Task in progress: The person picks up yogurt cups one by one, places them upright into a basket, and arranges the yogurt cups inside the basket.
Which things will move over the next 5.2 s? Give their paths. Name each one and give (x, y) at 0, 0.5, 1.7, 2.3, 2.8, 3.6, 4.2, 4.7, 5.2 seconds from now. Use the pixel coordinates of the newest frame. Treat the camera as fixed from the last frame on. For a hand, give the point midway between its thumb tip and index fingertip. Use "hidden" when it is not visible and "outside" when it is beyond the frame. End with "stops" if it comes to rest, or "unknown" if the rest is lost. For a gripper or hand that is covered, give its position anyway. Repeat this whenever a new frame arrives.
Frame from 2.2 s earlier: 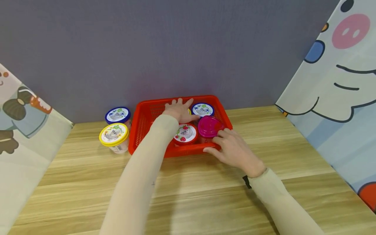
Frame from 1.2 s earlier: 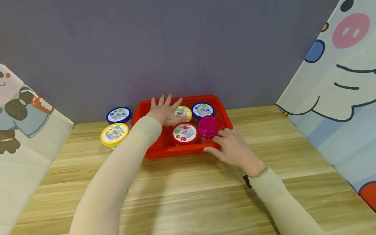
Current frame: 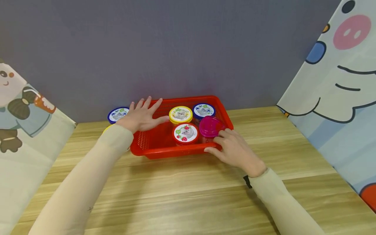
yogurt cup with yellow lid: (107, 130) (107, 130) (107, 130) (107, 130) (107, 130) (121, 141) stops

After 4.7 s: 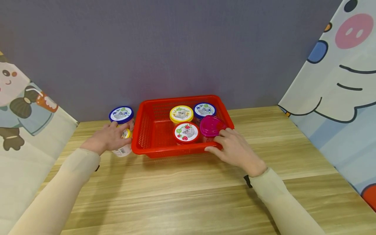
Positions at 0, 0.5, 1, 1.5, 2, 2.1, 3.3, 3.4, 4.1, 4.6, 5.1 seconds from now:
yogurt cup with yellow lid: (120, 141) (120, 141) (118, 137) (116, 131) (119, 120) (119, 117) (139, 106) (141, 106) (154, 107) (155, 113) (157, 117)
left hand: (132, 131) (131, 133) (126, 130) (127, 120) (126, 109) (126, 107) (148, 95) (150, 95) (163, 99) (166, 105) (168, 110)

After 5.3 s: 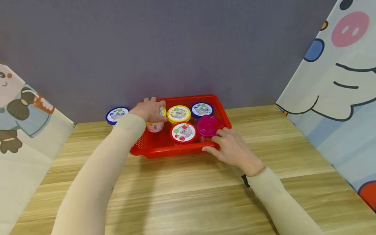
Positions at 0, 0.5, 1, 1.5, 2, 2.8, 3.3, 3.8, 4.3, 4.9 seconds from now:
left hand: (166, 113) (168, 115) (169, 116) (168, 117) (168, 115) (168, 114) (170, 113) (158, 105) (141, 101) (130, 103)

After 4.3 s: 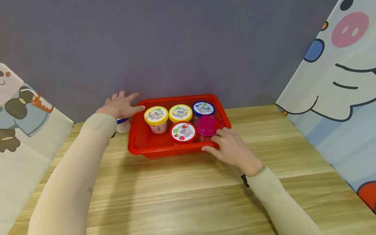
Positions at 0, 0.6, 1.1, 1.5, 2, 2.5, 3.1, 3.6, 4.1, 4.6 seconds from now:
yogurt cup with blue lid: (121, 122) (121, 122) (121, 122) (121, 121) (121, 124) (120, 128) (119, 131) (119, 133) (115, 132) (112, 127)
left hand: (141, 100) (130, 102) (128, 107) (129, 110) (129, 112) (130, 116) (131, 119) (129, 122) (123, 122) (119, 117)

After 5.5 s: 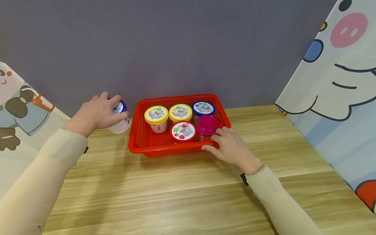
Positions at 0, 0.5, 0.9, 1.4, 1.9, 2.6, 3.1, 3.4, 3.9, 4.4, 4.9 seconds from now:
yogurt cup with blue lid: (117, 117) (123, 113) (131, 112) (141, 114) (148, 121) (152, 129) (154, 132) (155, 133) (157, 134) stops
left hand: (124, 106) (129, 102) (138, 102) (150, 105) (158, 112) (163, 123) (166, 127) (167, 130) (168, 132) stops

